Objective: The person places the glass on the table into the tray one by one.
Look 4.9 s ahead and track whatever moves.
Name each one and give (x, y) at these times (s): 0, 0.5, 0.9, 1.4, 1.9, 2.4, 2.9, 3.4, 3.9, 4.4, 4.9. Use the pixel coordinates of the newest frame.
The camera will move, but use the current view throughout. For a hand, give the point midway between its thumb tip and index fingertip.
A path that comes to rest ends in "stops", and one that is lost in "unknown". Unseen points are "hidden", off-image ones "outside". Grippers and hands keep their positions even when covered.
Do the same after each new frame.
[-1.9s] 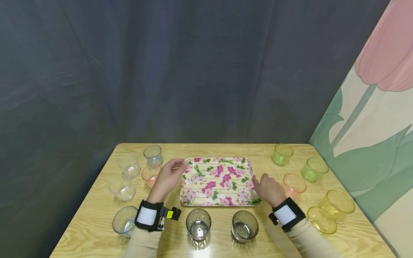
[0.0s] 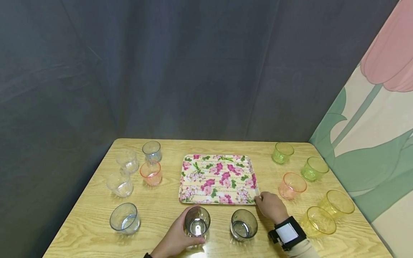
smoky gray glass: (197, 223) (197, 223) (195, 212) (195, 178) (195, 156) (196, 153) (196, 152) (194, 153) (193, 153) stops
left hand: (207, 221) (208, 223) (204, 209) (203, 177) (202, 156) (203, 154) (202, 154) (201, 155) (200, 155) (198, 154) (193, 150)

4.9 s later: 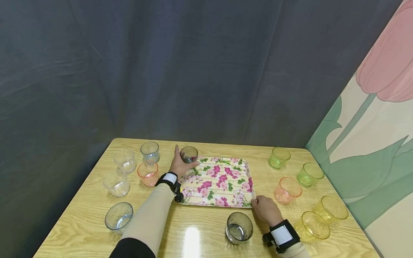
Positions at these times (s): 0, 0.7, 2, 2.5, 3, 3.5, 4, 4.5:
smoky gray glass: (239, 229) (239, 229) (239, 229) (239, 229) (239, 228) (239, 227) (233, 213) (216, 192)
left hand: (191, 152) (187, 141) (241, 224) (244, 223) (246, 227) (247, 225) (242, 214) (223, 191)

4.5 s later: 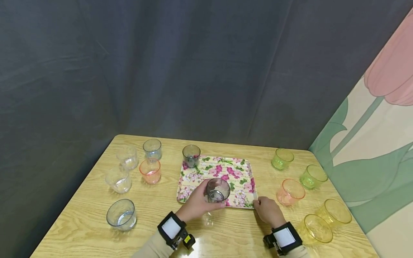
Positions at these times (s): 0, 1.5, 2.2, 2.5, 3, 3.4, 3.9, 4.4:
smoky gray glass: (217, 191) (189, 171) stops
left hand: (225, 191) (194, 170) (194, 168) (193, 168) (188, 165) (185, 169) (150, 175) (109, 195)

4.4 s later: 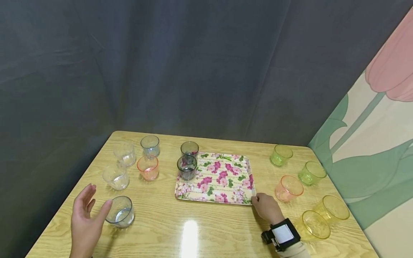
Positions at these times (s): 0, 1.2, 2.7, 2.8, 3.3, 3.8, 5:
pale blue glass: (120, 212) (119, 212) (165, 191) (169, 189) (180, 184) (183, 183) (184, 184)
left hand: (106, 192) (123, 209) (172, 190) (175, 188) (186, 183) (189, 182) (190, 181)

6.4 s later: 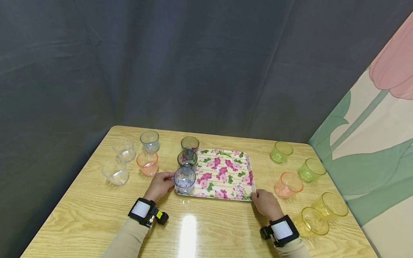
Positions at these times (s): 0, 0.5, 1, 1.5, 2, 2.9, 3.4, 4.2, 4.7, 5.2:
yellow glass: (312, 222) (312, 222) (312, 222) (312, 222) (312, 222) (310, 222) (309, 223) (308, 213) (283, 189) (267, 172)
right hand: (259, 198) (259, 198) (268, 194) (310, 190) (325, 207) (318, 215) (314, 220) (313, 212) (285, 190) (270, 172)

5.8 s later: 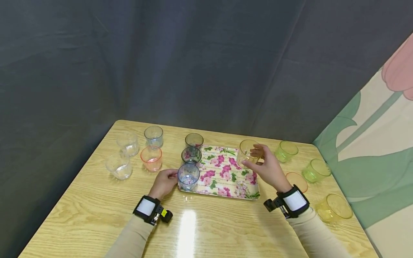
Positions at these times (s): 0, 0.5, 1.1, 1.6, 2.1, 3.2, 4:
yellow glass: (249, 153) (229, 145) (215, 148) (213, 147) stops
right hand: (253, 153) (233, 144) (221, 148) (218, 147) (217, 147) (230, 141) (265, 151)

